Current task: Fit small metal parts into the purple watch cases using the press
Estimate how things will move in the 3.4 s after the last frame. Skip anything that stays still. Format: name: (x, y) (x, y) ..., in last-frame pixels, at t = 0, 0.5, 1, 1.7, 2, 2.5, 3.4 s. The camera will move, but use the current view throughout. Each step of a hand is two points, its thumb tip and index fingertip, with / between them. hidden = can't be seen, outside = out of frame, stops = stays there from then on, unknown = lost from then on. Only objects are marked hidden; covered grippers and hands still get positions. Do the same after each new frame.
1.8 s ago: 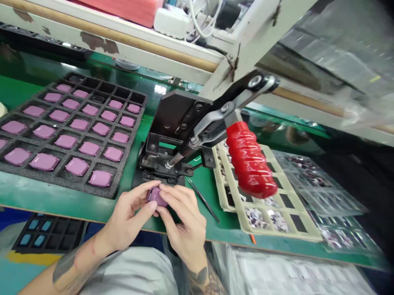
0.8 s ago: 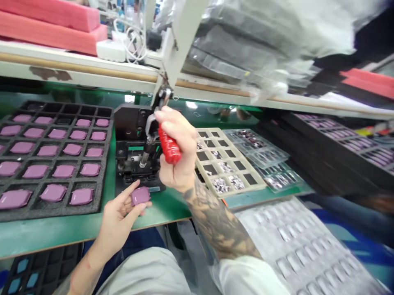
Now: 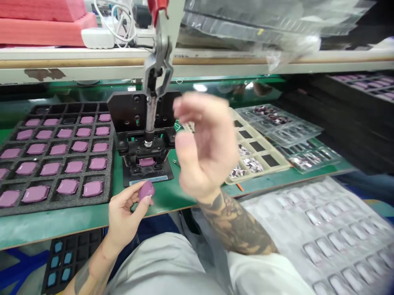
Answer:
purple watch case: (146, 192) (144, 193) (157, 195) (155, 195) (155, 187) (156, 188) (149, 181)
small metal parts: hidden hidden hidden hidden (241, 167) (184, 188) hidden
left hand: (150, 195)/(148, 182) (148, 195)/(147, 186) (158, 199)/(154, 189) (157, 198)/(154, 189) (155, 189)/(153, 183) (157, 188)/(159, 185) (151, 182)/(151, 176)
right hand: (152, 166)/(152, 149) (227, 159)/(217, 155) (227, 159)/(224, 161) (239, 152)/(229, 152) (226, 157)/(222, 153) (187, 181)/(185, 182) (150, 197)/(150, 175)

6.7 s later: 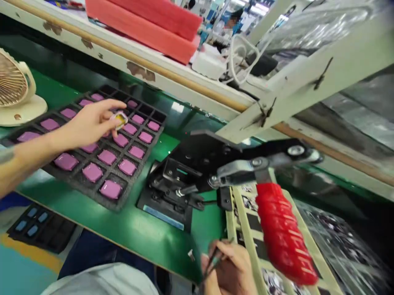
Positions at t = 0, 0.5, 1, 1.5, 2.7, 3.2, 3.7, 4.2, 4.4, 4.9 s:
purple watch case with yellow insert: (119, 120) (158, 233) (159, 232) (159, 228) (162, 227) (162, 244) (179, 256) (179, 249) (172, 241) (174, 246)
black tweezers: (212, 262) (193, 281) (190, 265) (199, 263) (201, 233) stops
left hand: (123, 122)/(124, 115) (154, 229)/(157, 212) (153, 233)/(159, 216) (151, 226)/(155, 209) (155, 225)/(152, 217) (164, 244)/(164, 247) unknown
right hand: (201, 254)/(211, 245) (169, 249)/(173, 246) (170, 241)/(173, 240) (176, 246)/(178, 241) (191, 262)/(185, 261) (173, 242)/(172, 240) (147, 250)/(153, 227) (156, 245)/(159, 227) (157, 241)/(158, 227) outside

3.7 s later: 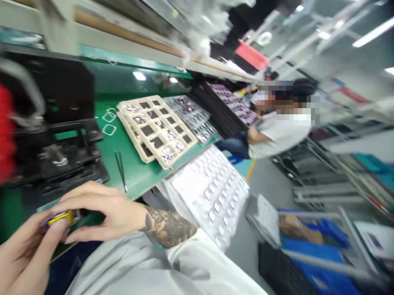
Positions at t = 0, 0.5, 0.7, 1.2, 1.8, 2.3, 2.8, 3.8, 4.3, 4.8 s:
red-handled press lever: (5, 135) (5, 135) (5, 135) (5, 135) (5, 135) (5, 135) (5, 135) (5, 135) outside hidden
purple watch case with yellow insert: (58, 219) (65, 209) (59, 211) (60, 208) (61, 205) (55, 204) (67, 202) (58, 211) (75, 190) (61, 227)
purple watch back cover: hidden hidden hidden hidden (202, 186) (59, 200) (66, 198) (57, 209) (74, 189) (61, 226)
right hand: (66, 233)/(58, 211) (74, 219)/(61, 206) (74, 215)/(57, 208) (178, 188)/(175, 182) (202, 187)/(201, 181) (73, 202)/(47, 201) (76, 192)/(69, 196) (67, 211)/(60, 207) unknown

